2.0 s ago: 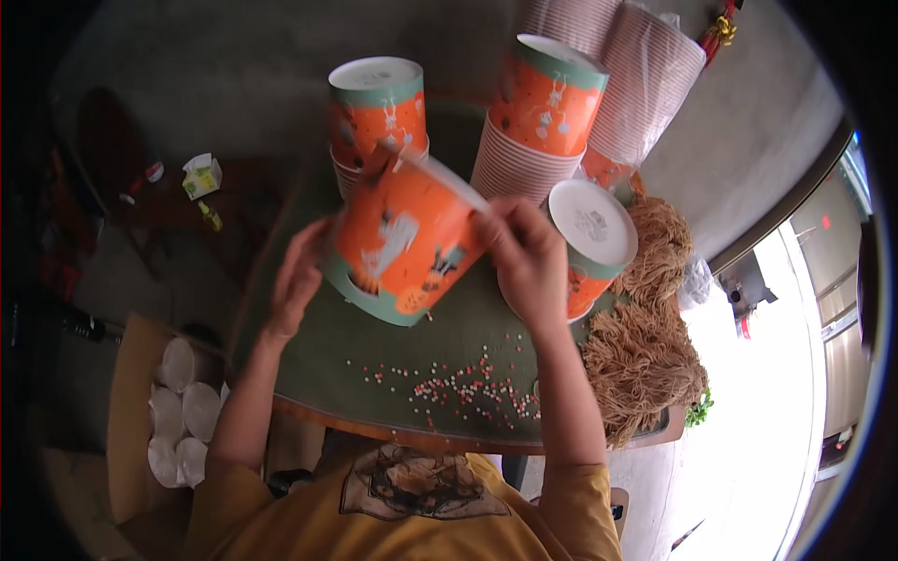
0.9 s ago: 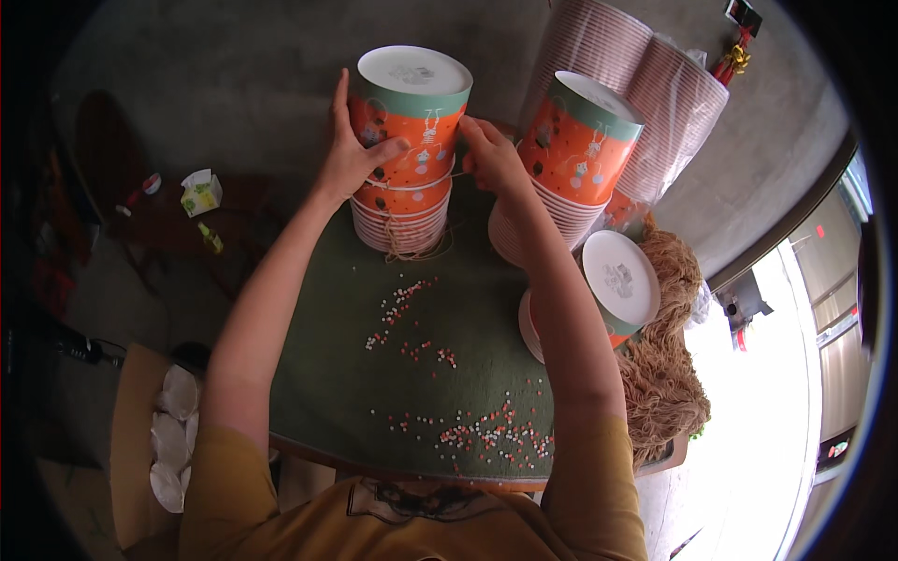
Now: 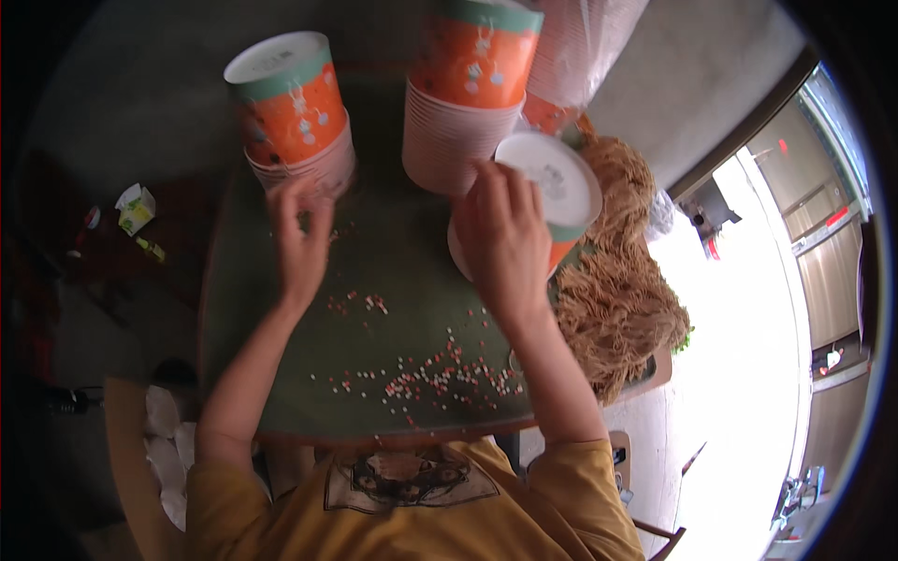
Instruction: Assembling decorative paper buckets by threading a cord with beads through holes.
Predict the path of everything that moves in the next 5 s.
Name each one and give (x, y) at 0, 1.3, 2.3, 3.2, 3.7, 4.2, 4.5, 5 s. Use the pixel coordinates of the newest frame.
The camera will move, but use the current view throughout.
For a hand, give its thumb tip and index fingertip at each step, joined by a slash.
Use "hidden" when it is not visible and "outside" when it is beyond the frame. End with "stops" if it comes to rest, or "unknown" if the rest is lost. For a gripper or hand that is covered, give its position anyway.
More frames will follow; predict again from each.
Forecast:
orange Halloween paper bucket: (544, 203) (555, 185) (398, 217) (378, 251) (380, 247) (403, 250) (411, 251) (413, 257)
tan twine cord: hidden (518, 362) (511, 356) (504, 343) (504, 331) (504, 328) (512, 332) (525, 337)
left hand: (324, 202)/(313, 177) (502, 234)/(469, 189) (379, 292)/(361, 266) (344, 277)/(361, 246) (329, 275)/(350, 244) (375, 291)/(380, 271) (403, 302)/(417, 276) (428, 296)/(431, 299)
right hand: (467, 197)/(477, 163) (598, 156)/(605, 148) (533, 324)/(548, 324) (410, 322)/(414, 323) (413, 302)/(418, 301) (409, 299)/(419, 300) (423, 303)/(435, 307) (440, 300)/(449, 307)

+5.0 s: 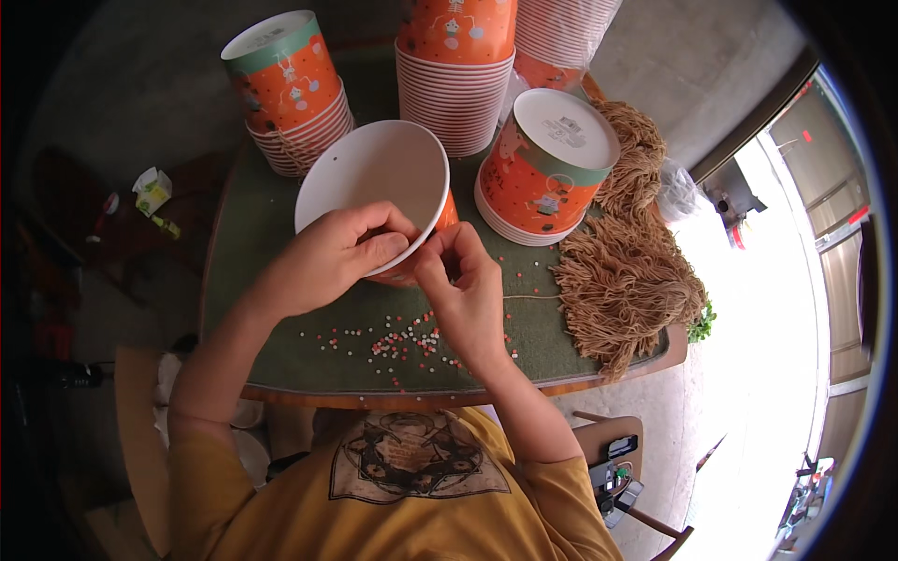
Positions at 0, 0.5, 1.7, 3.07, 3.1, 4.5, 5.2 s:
orange Halloween paper bucket: (376, 194) (378, 197) (406, 210) stops
tan twine cord: (516, 296) (436, 247) (450, 243) (466, 255) (465, 255) (460, 263) (454, 270)
left hand: (403, 242)/(410, 247) (414, 228)/(410, 232) (454, 250)/(460, 248) (470, 244)/(478, 241) (467, 245)/(476, 240) (450, 267)/(449, 250) (445, 271)/(444, 257)
right hand: (421, 250)/(431, 258) (448, 246)/(461, 232) (475, 240)/(456, 238) (466, 279)/(476, 269) (468, 280)/(476, 269) (469, 271)/(484, 264) (458, 286)/(475, 281)

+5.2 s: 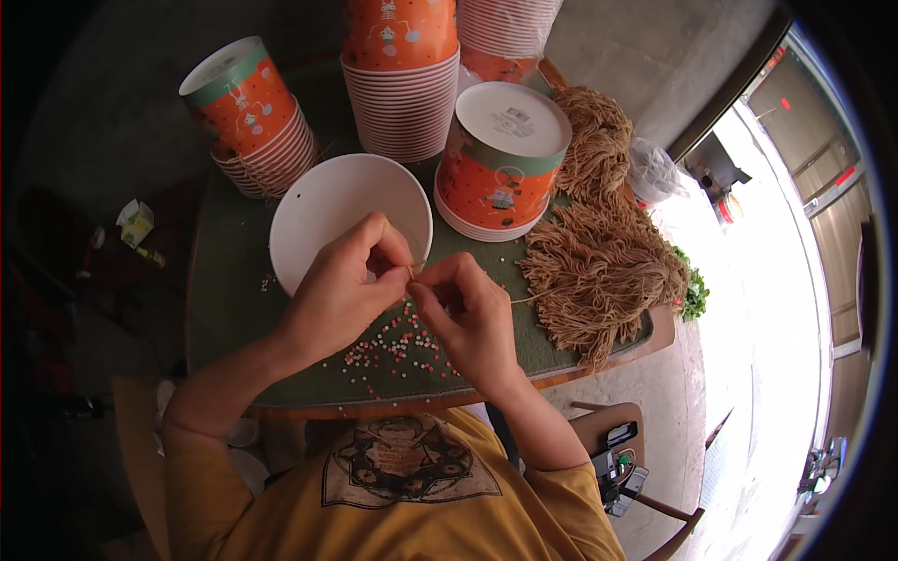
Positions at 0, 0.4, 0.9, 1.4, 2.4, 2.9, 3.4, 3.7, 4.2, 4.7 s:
orange Halloween paper bucket: (351, 222) (351, 222) (351, 222) (351, 222) (351, 222) (351, 222) (351, 222) (355, 240) (358, 232) (354, 214)
tan twine cord: (414, 275) (417, 273) (413, 269) (424, 273) (423, 270) (415, 297) (477, 339) (397, 347) (375, 354) (330, 339)
left hand: (400, 277)/(396, 264) (409, 280)/(397, 269) (416, 268)/(396, 246) (414, 271)/(398, 249) (411, 278)/(412, 252) (405, 272)/(405, 266) (395, 298)/(408, 282) (335, 340)/(323, 328) (364, 303)/(377, 309) (302, 266)/(318, 277)
right hand: (413, 291)/(430, 285) (425, 276)/(433, 275) (439, 291)/(429, 266) (435, 268)/(429, 273) (437, 268)/(439, 275) (422, 308)/(421, 313) (390, 324)/(390, 334) (398, 371)/(387, 378) (383, 393)/(383, 392) (345, 381)/(350, 375)

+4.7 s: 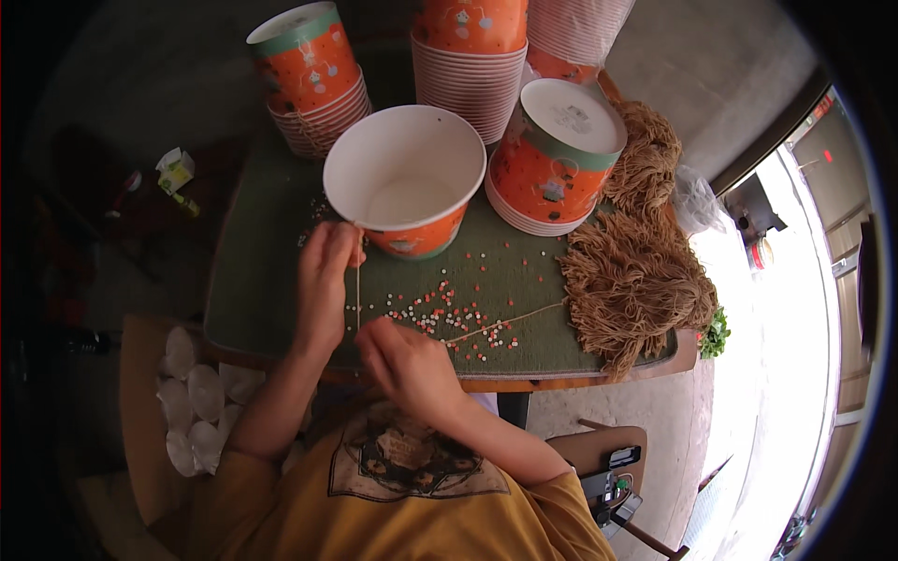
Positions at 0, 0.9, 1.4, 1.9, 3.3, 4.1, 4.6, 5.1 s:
orange Halloween paper bucket: (406, 180) (344, 211) (344, 211) (344, 211) (342, 205) (336, 197) stops
tan twine cord: (359, 302) (422, 218) (428, 220) (394, 260) (384, 246) (388, 240) (389, 231) (315, 195)
left hand: (344, 223)/(359, 237) (250, 205)/(251, 199) (407, 321)/(399, 316) (384, 324)/(377, 321) (369, 259)/(368, 250) (392, 224)/(392, 224) (378, 226)/(387, 218) (397, 235)/(403, 233)
right hand: (366, 346)/(373, 340) (494, 215)/(478, 207) (458, 266)/(461, 240) (416, 324)/(418, 315) (388, 284)/(396, 278) (395, 256)/(410, 243) (399, 235)/(406, 232) (401, 220)/(396, 208)

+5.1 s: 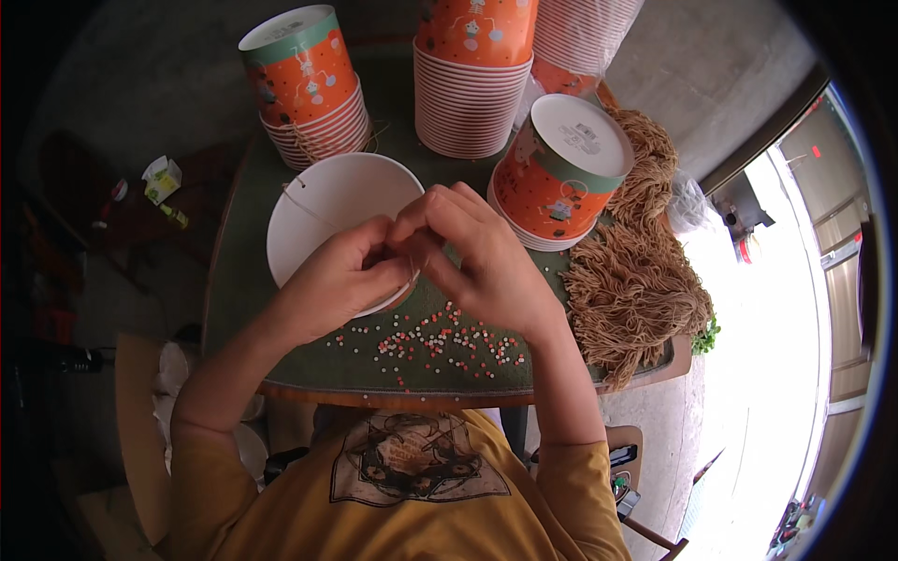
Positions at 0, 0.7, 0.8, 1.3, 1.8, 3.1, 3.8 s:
tan twine cord: (326, 222) (420, 245) (419, 251) (424, 250) (418, 266) stops
left hand: (412, 261)/(417, 258) (414, 257)/(412, 270) (411, 256)/(411, 269) (415, 256)/(417, 269) (416, 259)/(418, 272) (406, 284)/(408, 270) (402, 280)/(399, 270)
right hand: (419, 248)/(414, 237) (435, 282)/(439, 264) (422, 292)/(428, 275) (437, 282)/(444, 260) (423, 293)/(434, 281) (427, 284)/(438, 280) (426, 291)/(437, 279)

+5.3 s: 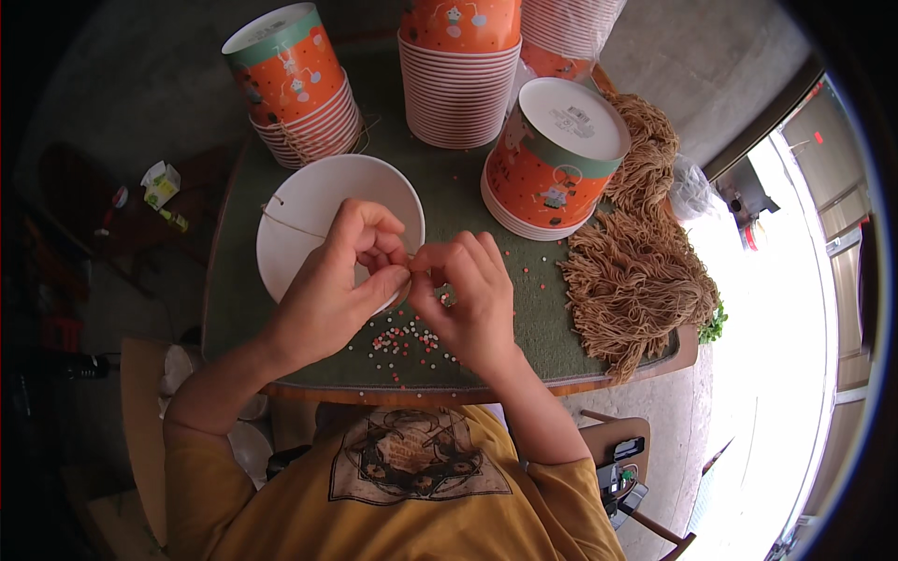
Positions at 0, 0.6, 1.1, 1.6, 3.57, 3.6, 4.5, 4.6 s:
orange Halloween paper bucket: (338, 227) (338, 227) (337, 229) (348, 223) (281, 33) (279, 34) (279, 63) (284, 61)
tan twine cord: (408, 261) (403, 281) (384, 284) (378, 296) (347, 60) (347, 60) hidden hidden
left hand: (403, 273)/(393, 233) (388, 268)/(399, 249) (359, 352)/(350, 338) (365, 313)/(376, 316) (275, 52)/(222, 31) (276, 53)/(223, 34) (281, 93)/(227, 81) (266, 102)/(215, 92)
right hand: (419, 276)/(422, 264) (416, 299)/(422, 295) (409, 344)/(410, 334) (389, 373)/(382, 362) (327, 17)/(350, 16) (326, 18)/(351, 15) (335, 77)/(357, 60) (350, 108)/(370, 76)

